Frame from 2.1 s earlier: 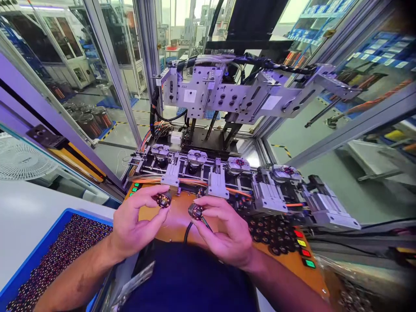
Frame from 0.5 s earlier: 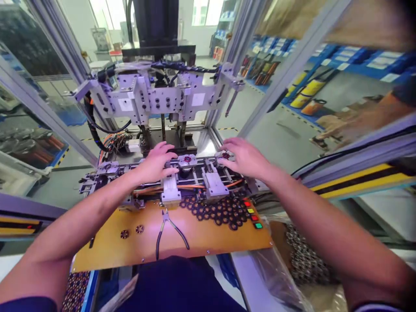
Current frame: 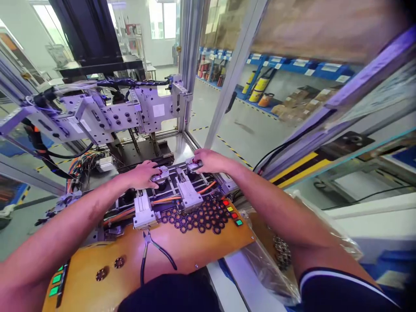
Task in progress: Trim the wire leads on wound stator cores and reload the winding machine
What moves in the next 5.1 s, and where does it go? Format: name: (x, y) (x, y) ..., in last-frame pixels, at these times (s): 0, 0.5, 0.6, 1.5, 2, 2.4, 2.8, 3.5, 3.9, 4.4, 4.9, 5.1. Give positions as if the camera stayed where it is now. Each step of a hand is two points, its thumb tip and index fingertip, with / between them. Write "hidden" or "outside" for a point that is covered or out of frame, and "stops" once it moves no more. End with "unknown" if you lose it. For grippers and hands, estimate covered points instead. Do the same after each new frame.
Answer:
wound stator core with red wire: (158, 171) (131, 202) (93, 253) (100, 269) (102, 274) stops
wound stator core with red wire: (194, 161) (197, 157) (198, 173) (138, 240) (112, 269) stops
black unwound stator core: hidden hidden hidden hidden (183, 234) outside outside (57, 210) (68, 203) stops
left hand: (157, 186)/(161, 175) (131, 225)/(132, 212) (95, 279)/(99, 264) (127, 273)/(125, 259) (108, 300)/(77, 289) outside/(120, 304) outside (81, 299)/(67, 290) (87, 291)/(77, 282) (87, 291)/(77, 282) (65, 233)/(62, 217) (77, 214)/(77, 203)
right hand: (195, 171)/(195, 164) (193, 170)/(196, 166) (188, 188)/(189, 184) (177, 273)/(172, 267) (182, 238)/(183, 234) outside outside (64, 217)/(64, 220) (71, 206)/(73, 210) (71, 204)/(75, 209) (62, 211)/(22, 213) (131, 240)/(86, 250)

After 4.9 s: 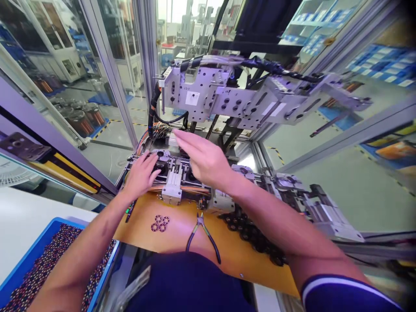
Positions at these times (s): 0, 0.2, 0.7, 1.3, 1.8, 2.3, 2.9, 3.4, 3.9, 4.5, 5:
black unwound stator core: hidden hidden hidden (231, 262) (203, 244) (201, 156) stops
black unwound stator core: hidden hidden hidden hidden hidden hidden hidden hidden hidden (237, 222) (226, 249)
left hand: (158, 172)/(158, 160) (166, 163)/(165, 154) (177, 163)/(171, 149) (222, 268)/(228, 244) (206, 253)/(207, 232) (142, 223)/(143, 213) (148, 217)/(149, 210) (163, 197)/(165, 184) (198, 169)/(204, 162) (216, 201)/(222, 178) (230, 259)/(237, 240)
right hand: (190, 155)/(171, 141) (259, 213)/(259, 199) (256, 255)/(249, 247) (239, 267)/(235, 264) (209, 249)/(205, 250) (203, 158)/(202, 163) (202, 158)/(201, 164) (214, 165)/(200, 162) (299, 257)/(295, 237) (235, 225)/(236, 225) (240, 260)/(237, 257)

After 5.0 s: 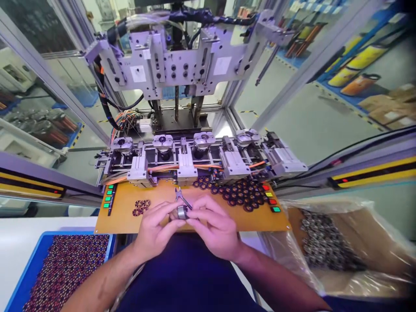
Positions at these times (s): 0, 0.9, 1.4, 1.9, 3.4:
black unwound stator core: (182, 212) (205, 130) stops
right hand: (189, 218)/(184, 217) (207, 132)/(203, 135) (208, 132)/(206, 136) (216, 136)/(205, 138) (215, 223)/(211, 223)

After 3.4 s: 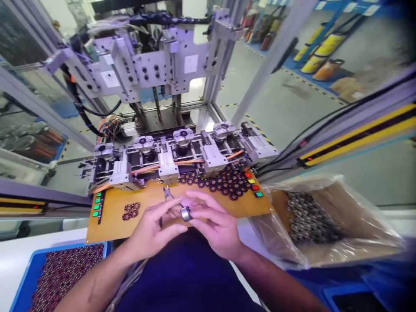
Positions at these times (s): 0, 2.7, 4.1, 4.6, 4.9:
wound stator core with red wire: (126, 216) (126, 216) (108, 233) (117, 242) (123, 247)
black unwound stator core: (186, 213) (223, 128) stops
left hand: (183, 224)/(185, 200) (121, 231)/(113, 219) (109, 232)/(101, 225) unknown
right hand: (192, 217)/(188, 217) (257, 122)/(242, 115) unknown

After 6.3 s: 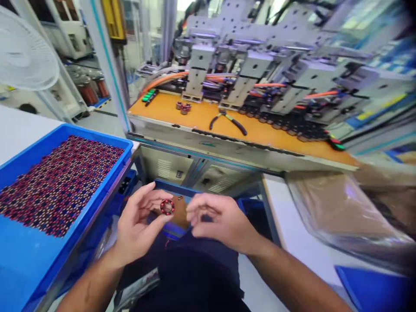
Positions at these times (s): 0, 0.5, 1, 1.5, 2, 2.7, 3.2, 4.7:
wound stator core with red wire: (168, 207) (184, 198) (192, 205) (197, 210) (198, 215) (203, 223) (208, 228) (205, 232)
left hand: (169, 216)/(155, 184) (192, 206)/(176, 168) (196, 214)/(199, 192) (202, 217)/(208, 200) (203, 220)/(209, 204) (207, 233)/(211, 210) (213, 239)/(217, 218) (214, 246)/(215, 227)
right hand: (185, 238)/(187, 218) (199, 204)/(201, 210) (216, 207)/(216, 213) (211, 207)/(213, 213) (215, 216)/(222, 222) (217, 204)/(225, 212) (221, 220)/(227, 229) (223, 236)/(222, 233)

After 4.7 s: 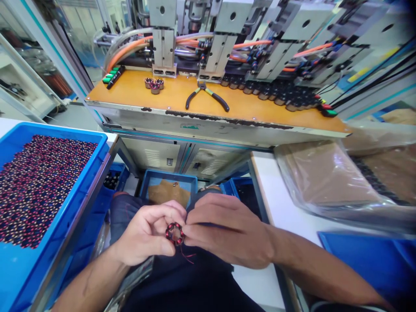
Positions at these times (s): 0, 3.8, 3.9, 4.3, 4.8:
wound stator core with red wire: (175, 234) (183, 235) (178, 244) (181, 217) (181, 208)
left hand: (175, 256)/(183, 229) (157, 247)/(176, 217) (159, 242)/(186, 234) (184, 237)/(172, 225) (183, 223)/(176, 213)

